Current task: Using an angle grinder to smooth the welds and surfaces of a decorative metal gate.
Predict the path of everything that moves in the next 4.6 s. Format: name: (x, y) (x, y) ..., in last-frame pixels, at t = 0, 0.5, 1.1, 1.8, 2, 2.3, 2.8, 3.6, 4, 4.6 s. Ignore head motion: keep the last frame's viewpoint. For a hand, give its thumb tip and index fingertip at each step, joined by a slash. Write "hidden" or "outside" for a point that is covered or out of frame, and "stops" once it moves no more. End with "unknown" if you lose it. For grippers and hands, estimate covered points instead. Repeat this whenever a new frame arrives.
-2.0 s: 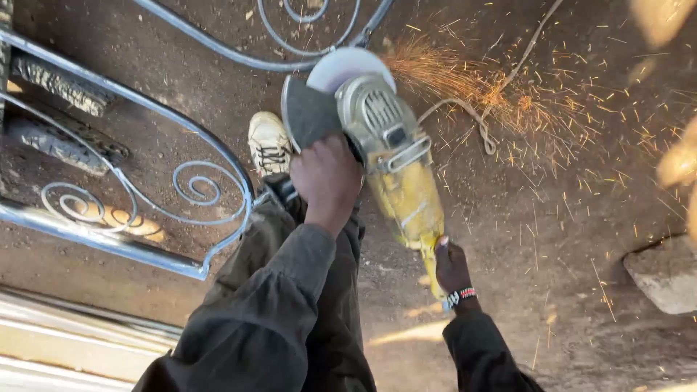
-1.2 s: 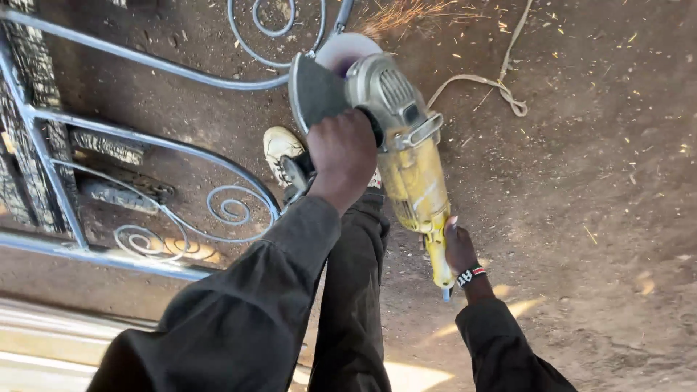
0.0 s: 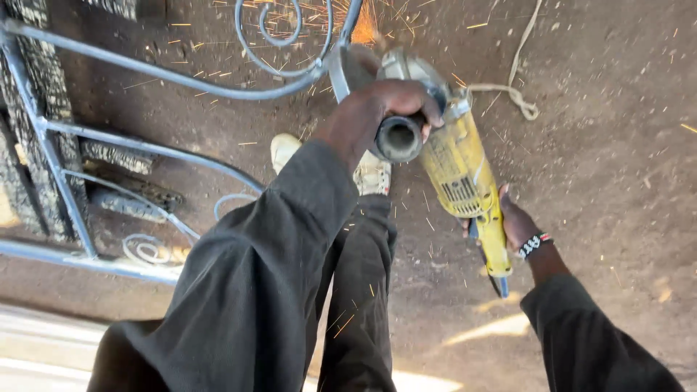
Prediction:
yellow angle grinder: (448, 150) (453, 144) (452, 149) (438, 151) (428, 167) (402, 123) (407, 133) (413, 127) (402, 114) (423, 146)
left hand: (442, 122)/(429, 131) (445, 112)/(436, 119) (461, 99)/(454, 107) (434, 99)/(436, 111) (374, 221)/(381, 202) (331, 168)/(329, 161) (337, 176)/(338, 172) (359, 174)/(366, 167) (360, 176)/(366, 175) (348, 193)/(355, 184)
right hand: (502, 182)/(462, 208) (507, 171)/(465, 200) (506, 178)/(462, 208) (490, 187)/(453, 219) (515, 205)/(517, 224) (496, 184)/(499, 210) (519, 184)/(523, 211) (541, 182)/(575, 193) (507, 158)/(580, 163) (553, 194)/(558, 224)

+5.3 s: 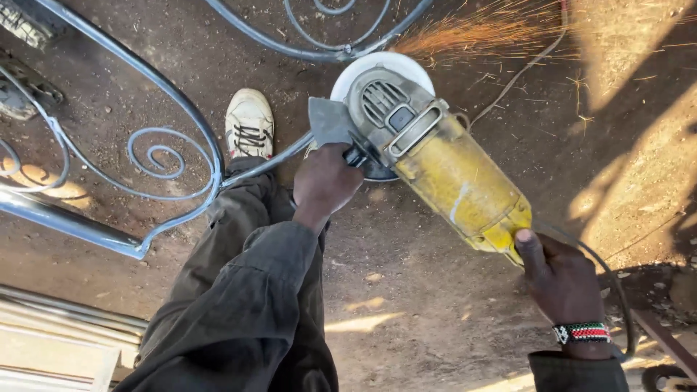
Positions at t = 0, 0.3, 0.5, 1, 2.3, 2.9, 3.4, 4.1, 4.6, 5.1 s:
yellow angle grinder: (430, 155) (440, 150) (443, 145) (424, 158) (406, 171) (398, 173) (348, 155) (362, 150) (376, 174) (359, 187)
left hand: (358, 165)/(357, 175) (364, 160)/(366, 171) (361, 166)/(368, 169) (348, 175)/(357, 169) (327, 161)/(328, 164) (337, 150)/(339, 159) (275, 148)/(277, 142) (284, 121)/(288, 122) (324, 143)/(324, 151) (321, 160)/(318, 173)
right hand: (522, 236)/(513, 255) (532, 244)/(526, 247) (541, 227)/(534, 241) (510, 237)/(503, 238) (449, 244)/(434, 271) (425, 250)/(404, 265) (404, 238)/(389, 263) (391, 241)/(375, 260) (392, 248)/(374, 265) (371, 261)/(350, 274)

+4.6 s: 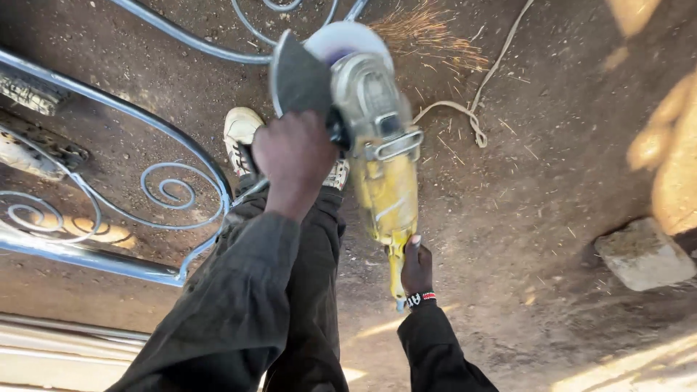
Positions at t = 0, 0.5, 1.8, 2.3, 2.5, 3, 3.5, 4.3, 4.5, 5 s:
yellow angle grinder: (380, 163) (365, 181) outside outside outside outside outside outside outside outside
left hand: (308, 142)/(313, 151) (308, 160)/(309, 175) (329, 87)/(331, 113) (365, 11)/(379, 55) (360, 30)/(378, 64) (378, 2)/(390, 35) (348, 14)/(359, 32) outside outside (359, 7)/(370, 3)
right hand: (419, 240)/(402, 260) (398, 257)/(379, 273) outside outside outside outside outside outside outside outside

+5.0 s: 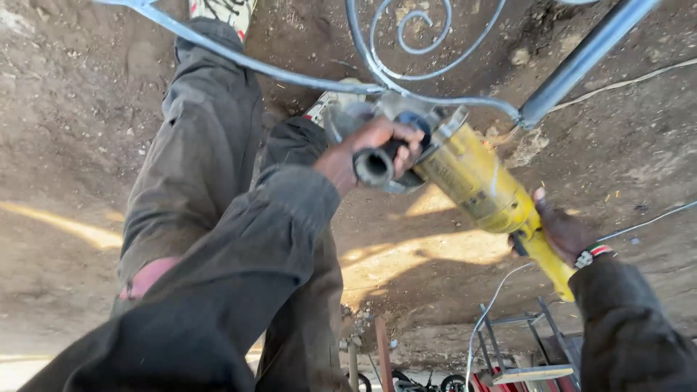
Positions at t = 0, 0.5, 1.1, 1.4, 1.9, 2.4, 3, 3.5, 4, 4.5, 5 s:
yellow angle grinder: (457, 166) (457, 171) (446, 149) (440, 153) (417, 163) (535, 74) (549, 83) (571, 38) (550, 48) (580, 82) (564, 99)
left hand: (419, 138)/(420, 138) (420, 154)/(418, 156) (388, 113)/(399, 149) (393, 180)/(385, 165) (374, 156)/(357, 152) (472, 73)/(464, 68) (495, 84)/(477, 95) (497, 54)/(476, 63) (479, 60)/(453, 75) (520, 62)/(494, 65) (502, 69)/(480, 65)
right hand: (543, 189)/(513, 235) (518, 203)/(489, 245) (510, 212)/(514, 199) (506, 209)/(480, 240) (455, 228)/(432, 243) (564, 173)/(545, 192) (601, 188)/(583, 191) (661, 131)/(645, 159) (652, 138)/(638, 191) (617, 182)/(585, 214) (601, 189)/(561, 221)

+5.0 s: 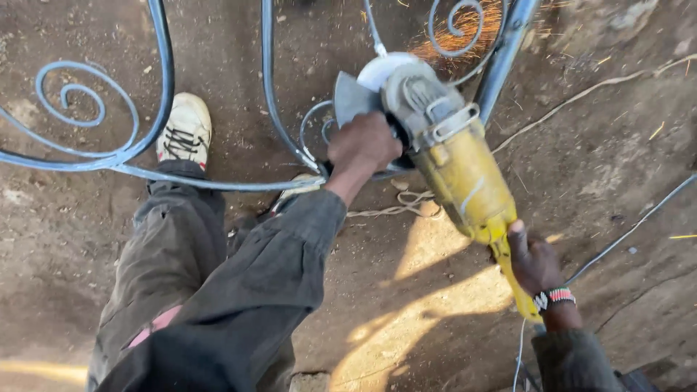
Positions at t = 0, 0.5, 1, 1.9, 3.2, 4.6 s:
yellow angle grinder: (453, 158) (479, 150) (465, 125) (416, 121) (427, 132) (378, 117)
left hand: (393, 148)/(380, 148) (415, 111)/(410, 124) (409, 92)/(397, 79) (362, 144)/(364, 137) (361, 146)/(354, 147) (317, 95)/(309, 101)
right hand: (512, 221)/(503, 255) (558, 203)/(519, 254) (519, 177)/(485, 228) (497, 175)/(506, 193) (488, 208)/(483, 220) (425, 195)/(408, 216)

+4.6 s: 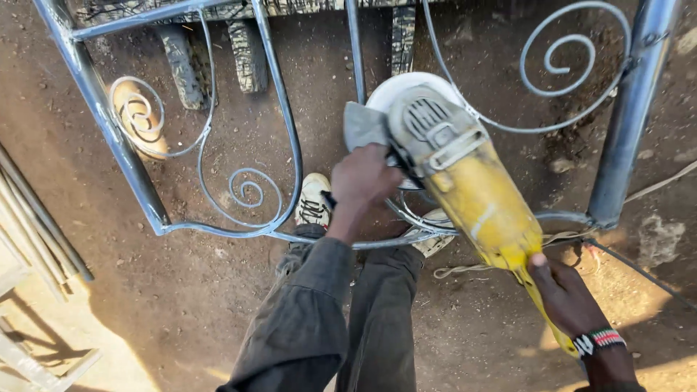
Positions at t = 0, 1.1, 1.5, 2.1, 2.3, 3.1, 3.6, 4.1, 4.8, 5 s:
yellow angle grinder: (463, 176) (354, 105) (315, 61) (292, 88) (305, 89) (362, 87) (371, 89) (372, 86) (403, 90) (396, 84)
left hand: (397, 168)/(390, 174) (276, 88)/(269, 93) (240, 51)/(239, 55) (236, 27)/(225, 45) (255, 35)/(248, 21) (287, 74)/(284, 76) (293, 61)/(290, 74) (300, 63)/(296, 72) (333, 60)/(333, 66) (319, 79)/(313, 84)
right hand: (534, 254)/(518, 277) (429, 192)/(416, 213) (388, 160)/(375, 175) (318, 181)/(284, 193) (320, 186)/(290, 198) (432, 173)/(424, 202) (448, 170)/(436, 204) (437, 162)/(419, 199) (468, 173)/(448, 207) (476, 157)/(465, 206)

